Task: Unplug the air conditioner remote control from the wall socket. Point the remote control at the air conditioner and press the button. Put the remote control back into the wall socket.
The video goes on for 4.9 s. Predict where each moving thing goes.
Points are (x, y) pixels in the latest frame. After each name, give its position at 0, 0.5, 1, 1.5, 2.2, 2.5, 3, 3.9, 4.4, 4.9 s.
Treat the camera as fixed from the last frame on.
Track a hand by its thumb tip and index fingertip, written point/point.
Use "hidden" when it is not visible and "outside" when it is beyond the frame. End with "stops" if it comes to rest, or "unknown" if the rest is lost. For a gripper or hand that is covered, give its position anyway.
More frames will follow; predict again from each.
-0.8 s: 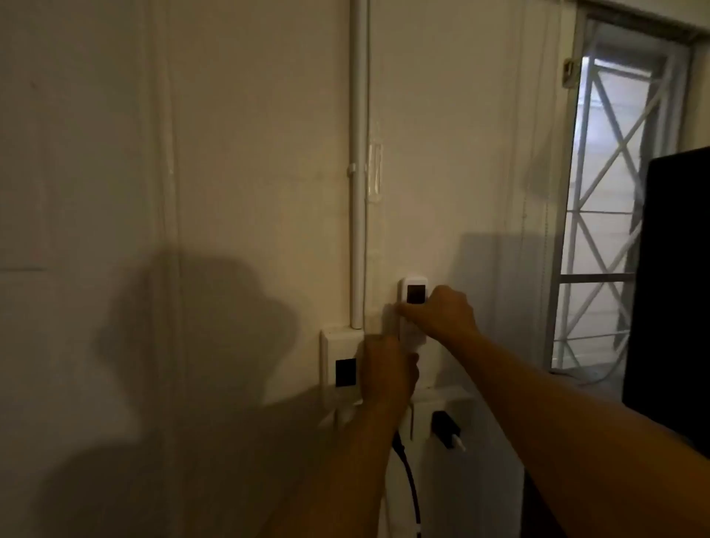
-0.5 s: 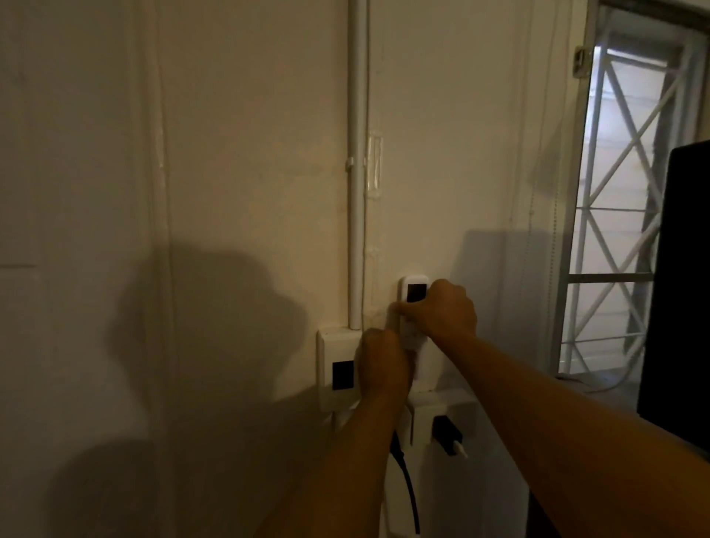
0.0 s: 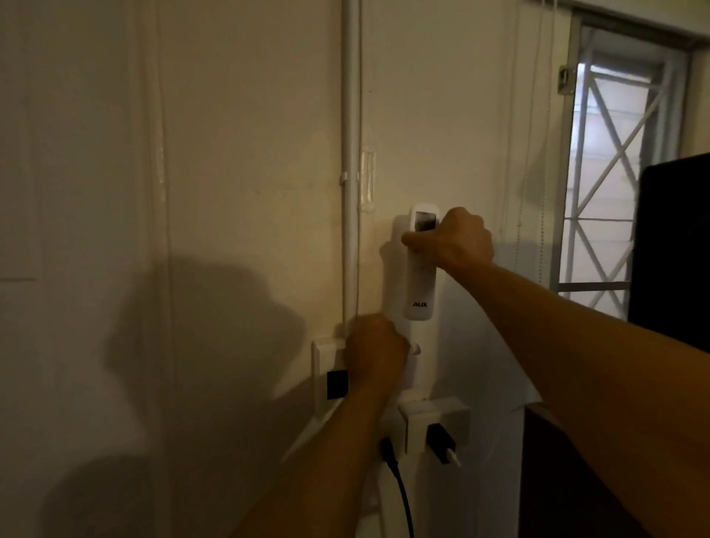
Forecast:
white AUX remote control: (423, 263) (438, 237) (463, 156) (558, 34) outside outside outside (491, 110) (413, 261) (411, 305)
left hand: (389, 327)/(395, 344) (440, 266)/(429, 265) (469, 177)/(448, 178) (570, 51)/(538, 67) outside outside outside (483, 161)/(471, 158) (406, 291)/(401, 291) (407, 326)/(402, 327)
right hand: (401, 234)/(433, 233) (433, 193)/(456, 217) (477, 184)/(473, 181) (586, 7)/(571, 36) outside outside outside (462, 80)/(510, 69) (396, 249)/(422, 246) (394, 291)/(419, 289)

